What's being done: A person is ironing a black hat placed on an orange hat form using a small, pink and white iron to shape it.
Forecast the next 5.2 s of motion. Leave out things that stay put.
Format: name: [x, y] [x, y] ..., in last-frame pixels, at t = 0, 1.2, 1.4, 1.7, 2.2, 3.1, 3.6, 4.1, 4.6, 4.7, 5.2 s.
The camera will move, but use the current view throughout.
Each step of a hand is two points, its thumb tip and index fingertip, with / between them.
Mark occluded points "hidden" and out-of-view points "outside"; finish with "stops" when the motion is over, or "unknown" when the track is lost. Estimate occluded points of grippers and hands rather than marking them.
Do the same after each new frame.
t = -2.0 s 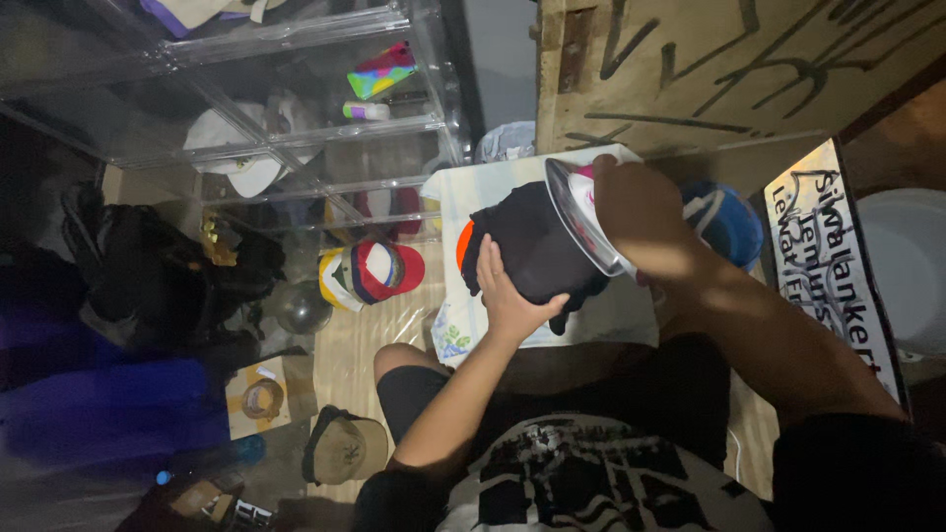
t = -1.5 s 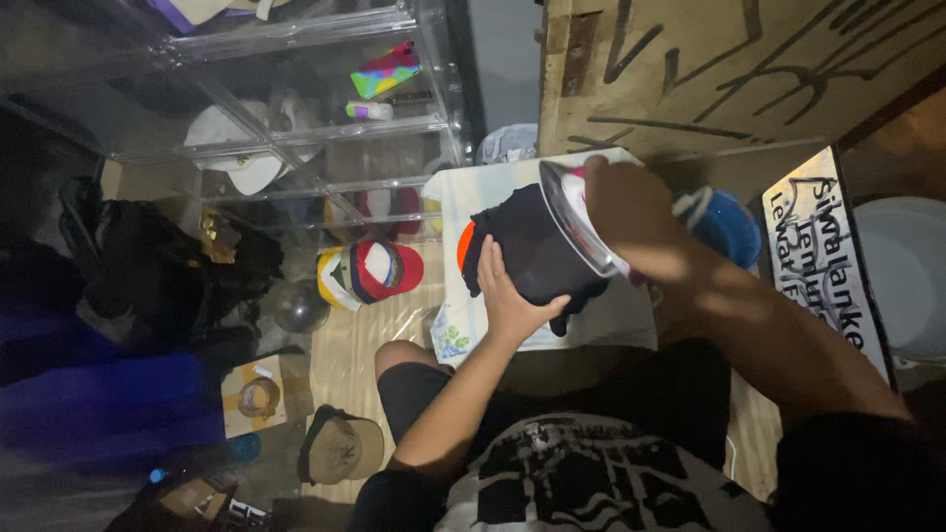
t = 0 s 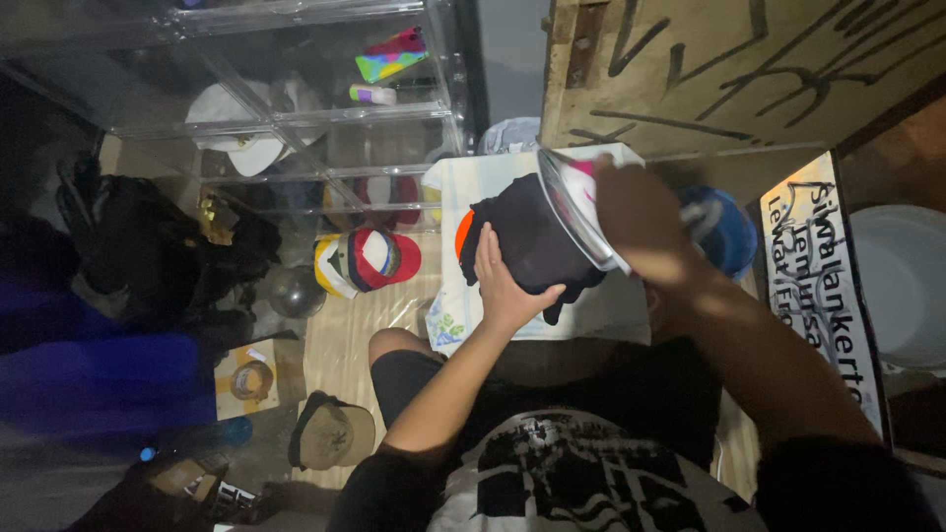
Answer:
pink and white iron: [582, 208] [604, 231] [649, 217] [636, 237] [648, 279] [571, 214] [571, 210] [576, 211] [577, 221] [565, 204] [573, 223]
left hand: [567, 297]/[492, 237] [566, 303]/[488, 243] [518, 287]/[457, 243] [491, 258]/[468, 213] [451, 230]/[440, 205] [543, 312]/[470, 251] stops
right hand: [608, 180]/[611, 193] [633, 215]/[637, 221] [672, 213]/[671, 186] [655, 243]/[661, 222] [679, 277]/[682, 250] [598, 189]/[601, 202] [591, 191]/[596, 192] [589, 190]/[598, 183] [598, 198]/[611, 211] [586, 185]/[592, 187] [591, 214]/[599, 210]

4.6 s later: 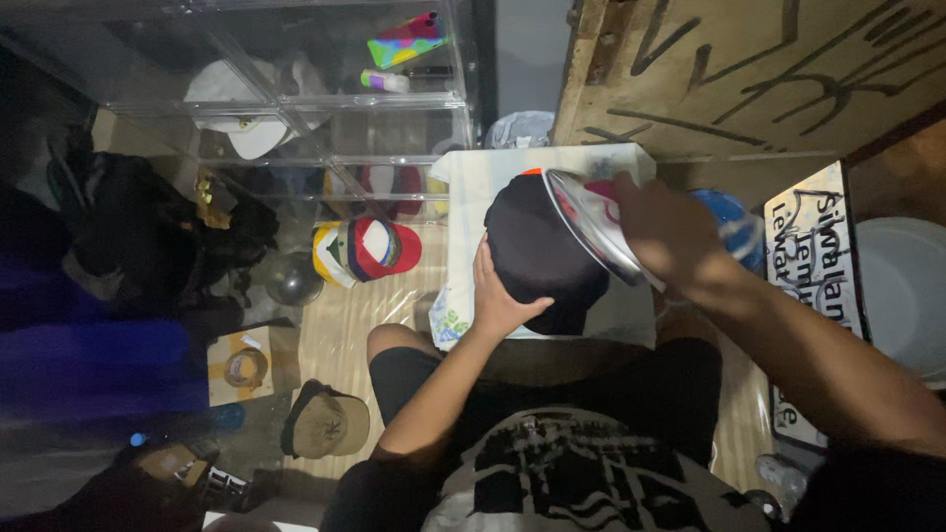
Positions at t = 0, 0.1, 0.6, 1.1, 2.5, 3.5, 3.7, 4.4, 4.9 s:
pink and white iron: [596, 225] [584, 207] [592, 227] [606, 248] [588, 224] [589, 193] [608, 229] [583, 192] [600, 229]
right hand: [620, 203]/[631, 216] [608, 188]/[612, 190] [612, 219]/[619, 215] [637, 238]/[641, 234] [609, 212]/[621, 228] [612, 138]/[619, 180] [618, 198]/[626, 210] [606, 170]/[610, 177] [615, 221]/[612, 211]

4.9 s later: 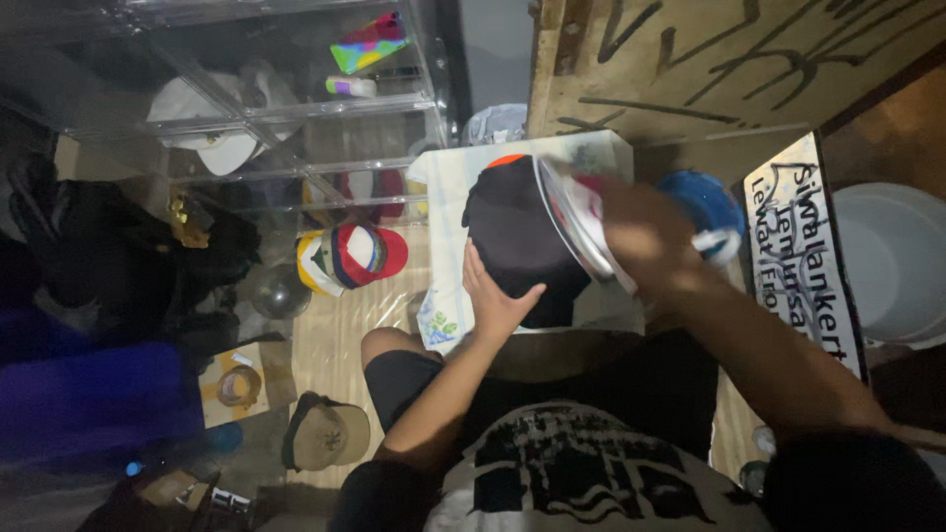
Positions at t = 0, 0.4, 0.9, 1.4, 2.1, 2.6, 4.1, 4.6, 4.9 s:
pink and white iron: [581, 220] [557, 182] [569, 214] [572, 218] [534, 170] [574, 228] [641, 268] [616, 231] [600, 264]
left hand: [544, 297]/[471, 254] [545, 300]/[471, 255] [544, 296]/[472, 253] [546, 297]/[471, 256] [546, 297]/[472, 253] [545, 293]/[472, 253] [545, 303]/[470, 255] [491, 259]/[458, 216] [492, 262]/[459, 218]
right hand: [595, 212]/[591, 201] [578, 152]/[582, 165] [592, 195]/[595, 208] [602, 194]/[602, 209] [562, 153]/[553, 147] [591, 224]/[606, 201] [673, 262]/[679, 236] [635, 244]/[629, 227] [621, 259]/[633, 264]

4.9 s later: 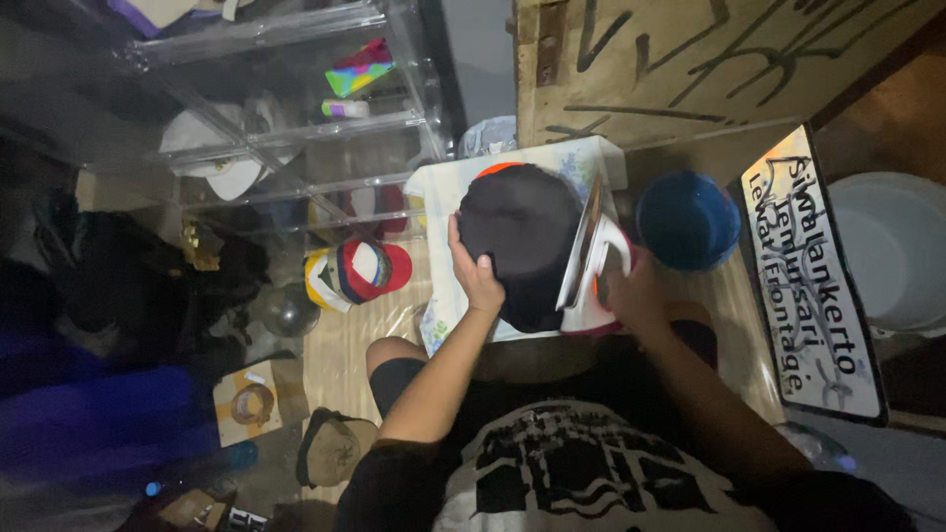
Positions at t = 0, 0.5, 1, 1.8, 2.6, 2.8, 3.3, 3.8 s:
pink and white iron: [594, 263] [605, 256] [595, 265] [630, 286] [614, 271] [626, 288] [634, 294] [638, 273]
black hat on orange form: [520, 242] [513, 250] [514, 251] [509, 250] [506, 254] [507, 253] [510, 244] [540, 253]
left hand: [486, 266]/[453, 225] [453, 248]/[437, 229] [469, 266]/[457, 233] [468, 282]/[449, 249] [476, 285]/[450, 252] [442, 271]/[443, 242] [447, 234]/[436, 234] [456, 290]/[450, 299]
right hand: [614, 257]/[627, 262] [630, 268]/[628, 246] [621, 283]/[631, 263] [652, 286]/[650, 267] [630, 271]/[642, 244] [646, 287]/[648, 262] [656, 295]/[666, 272] [668, 291]/[672, 267]

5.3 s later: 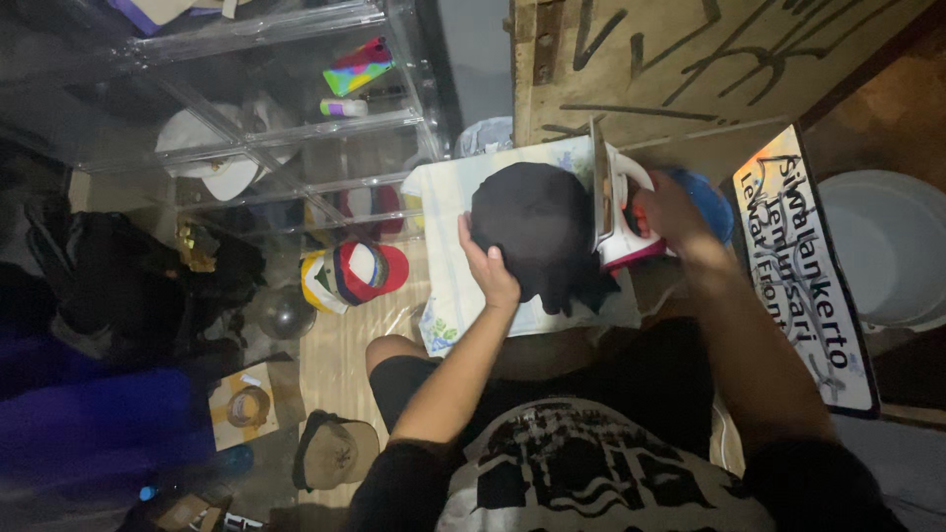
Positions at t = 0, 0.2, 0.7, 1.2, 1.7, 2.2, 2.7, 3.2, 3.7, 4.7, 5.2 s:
pink and white iron: [622, 204] [614, 201] [580, 204] [574, 207] [567, 194] [568, 197] [589, 232] [584, 221] [567, 193] [587, 188] [607, 225]
left hand: [494, 253]/[460, 223] [499, 263]/[453, 231] [534, 303]/[471, 240] [537, 301]/[471, 244] [538, 303]/[470, 249] [541, 305]/[468, 256] [541, 302]/[480, 250] [539, 302]/[481, 251] [538, 301]/[481, 250] [532, 299]/[482, 253] [531, 302]/[483, 260]
right hand: [632, 207]/[629, 188] [641, 207]/[642, 187] [602, 181]/[606, 194] [597, 182]/[599, 197] [589, 172]/[589, 175] [591, 170]/[594, 176] [614, 218]/[615, 216] [582, 157]/[587, 179] [585, 176]/[588, 177] [612, 165]/[616, 182] [639, 215]/[641, 226]

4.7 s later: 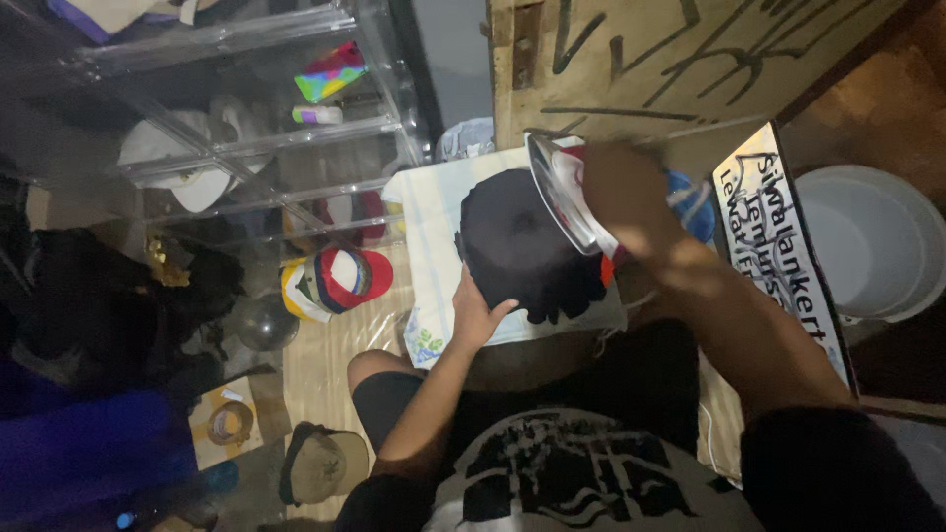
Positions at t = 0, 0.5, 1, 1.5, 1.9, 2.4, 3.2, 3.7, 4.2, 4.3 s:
pink and white iron: [569, 194] [590, 232] [595, 264] [597, 245] [641, 214] [607, 241] [587, 154] [546, 164] stops
black hat on orange form: [528, 244] [525, 243] [524, 243] [525, 246] [528, 248] [522, 251] [494, 266] stops
left hand: [517, 306]/[465, 261] [516, 309]/[466, 267] [518, 309]/[470, 269] [522, 342]/[465, 298] [497, 295]/[442, 257] [470, 268]/[441, 224] [404, 286]/[411, 266] [432, 294]/[439, 269] stops
right hand: [592, 171]/[598, 189] [621, 223]/[623, 233] [621, 225]/[619, 233] [619, 241]/[625, 232] [661, 217]/[652, 193] [631, 238]/[632, 212] [592, 164]/[612, 162] [547, 178]/[564, 165] [605, 271]/[609, 261] [608, 273]/[612, 265]

